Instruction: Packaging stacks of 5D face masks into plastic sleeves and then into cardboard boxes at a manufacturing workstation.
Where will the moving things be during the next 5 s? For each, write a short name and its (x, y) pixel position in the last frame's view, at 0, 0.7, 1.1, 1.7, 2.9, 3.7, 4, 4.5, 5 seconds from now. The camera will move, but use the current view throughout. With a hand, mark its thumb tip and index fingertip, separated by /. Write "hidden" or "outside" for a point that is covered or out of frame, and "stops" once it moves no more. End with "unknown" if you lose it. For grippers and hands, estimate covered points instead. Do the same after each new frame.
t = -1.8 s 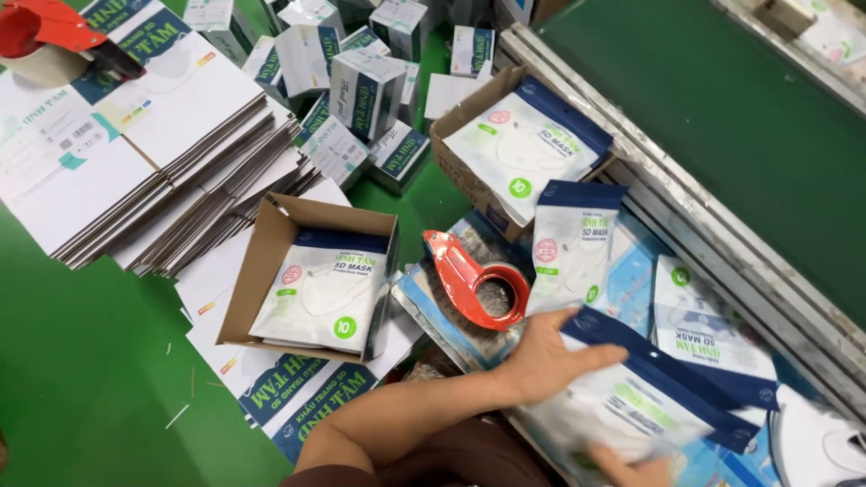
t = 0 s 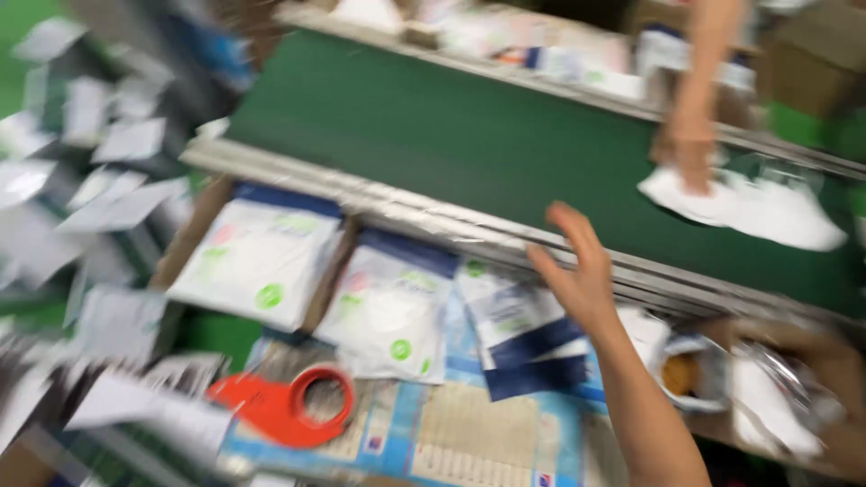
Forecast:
red tape dispenser: (287, 406) (287, 406) (287, 406) (287, 406) outside outside outside outside outside
right hand: (528, 259)/(547, 222) outside outside outside/(120, 476) outside outside outside outside outside/(262, 474)

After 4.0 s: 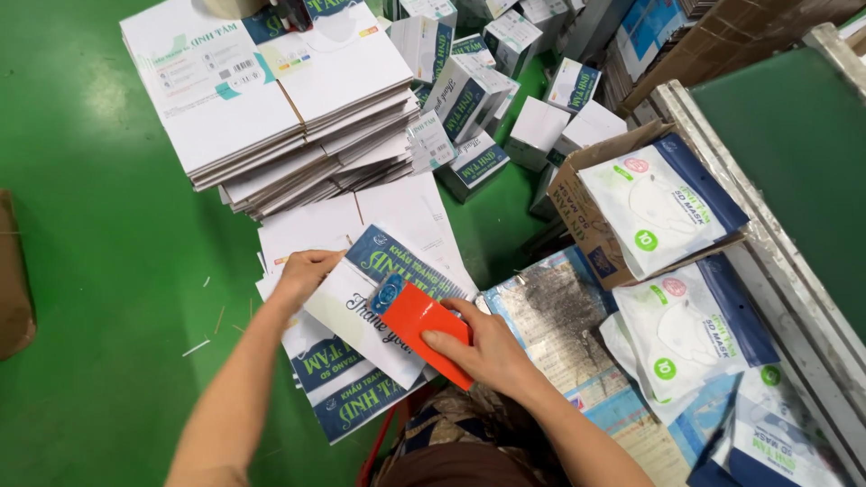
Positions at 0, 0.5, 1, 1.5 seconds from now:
white and blue printed cardboard box: (380, 304) (395, 302) (340, 288) hidden
red tape dispenser: (422, 327) (536, 409) (507, 335) (565, 297)
left hand: (333, 260)/(333, 259) (372, 274)/(360, 276) (274, 284)/(297, 290) (363, 275)/(334, 234)
right hand: (428, 340)/(443, 309) (518, 410)/(522, 366) (494, 369)/(511, 330) (530, 337)/(552, 297)

